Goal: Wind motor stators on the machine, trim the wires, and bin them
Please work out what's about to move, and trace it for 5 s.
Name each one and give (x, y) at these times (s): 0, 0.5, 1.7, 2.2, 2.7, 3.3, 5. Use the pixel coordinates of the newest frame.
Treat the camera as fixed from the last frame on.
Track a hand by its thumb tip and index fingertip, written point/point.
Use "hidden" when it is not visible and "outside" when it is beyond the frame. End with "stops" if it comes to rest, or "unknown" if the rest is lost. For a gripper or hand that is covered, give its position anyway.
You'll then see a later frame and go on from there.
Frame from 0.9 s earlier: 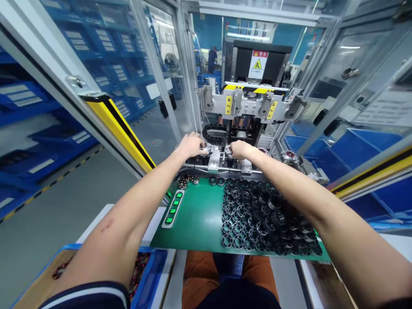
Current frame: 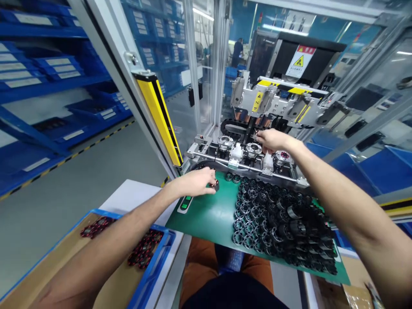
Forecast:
copper-wound stator: (214, 185) (209, 194) hidden (209, 193) stops
copper-wound stator: (259, 137) (221, 197) stops
red-wound stator: (283, 155) (283, 155) (281, 156) (292, 133) (221, 189) (205, 202) (205, 202)
red-wound stator: (315, 164) (315, 164) (308, 164) (310, 164) (315, 193) (212, 209) (212, 209)
left hand: (216, 190)/(210, 189) (206, 199)/(208, 192) (287, 161)/(276, 157) (298, 151)/(287, 145) (232, 197)/(219, 198) (207, 208)/(206, 201) (224, 234)/(222, 212)
right hand: (253, 143)/(254, 147) (221, 207)/(221, 198) (306, 175)/(309, 175) (311, 177)/(311, 174) (321, 203)/(319, 202) (231, 214)/(231, 205) (377, 282)/(399, 261)

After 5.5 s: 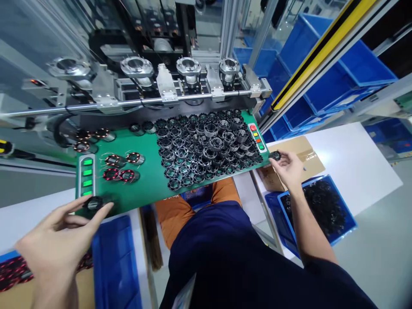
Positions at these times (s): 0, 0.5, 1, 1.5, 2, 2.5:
unwound black stator core: (94, 206) (84, 204) (103, 207) (120, 64) (185, 54) (185, 57)
unwound black stator core: (276, 156) (277, 154) (274, 156) (258, 67) (231, 57) (229, 57)
left hand: (109, 201)/(95, 185) (101, 207)/(77, 188) (114, 211)/(96, 188) (140, 77)/(117, 49) (193, 68)/(185, 52) (194, 71)/(185, 55)
right hand: (267, 158)/(275, 152) (274, 155)/(278, 149) (267, 158)/(272, 154) (258, 79)/(256, 61) (222, 70)/(228, 57) (222, 60)/(235, 54)

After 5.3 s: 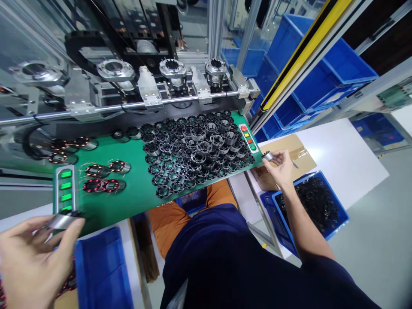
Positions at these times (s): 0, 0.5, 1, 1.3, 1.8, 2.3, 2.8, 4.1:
unwound black stator core: hidden hidden outside outside outside (6, 53) (34, 71) (31, 73)
unwound black stator core: (268, 157) (260, 157) (271, 128) (133, 40) (114, 56) (116, 57) (106, 68) (110, 64)
right hand: (263, 158)/(269, 153) (258, 159)/(264, 152) (261, 136)/(271, 119) (141, 60)/(117, 25) (117, 73)/(106, 52) (118, 71)/(110, 52) (119, 96)/(104, 61) (200, 54)/(205, 38)

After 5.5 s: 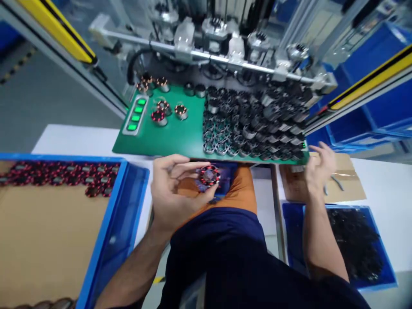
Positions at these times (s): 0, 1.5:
red-wound stator: (209, 177) (238, 185)
left hand: (217, 184)/(190, 161) (231, 193)/(225, 184)
right hand: (310, 156)/(306, 149) (238, 193)/(244, 174)

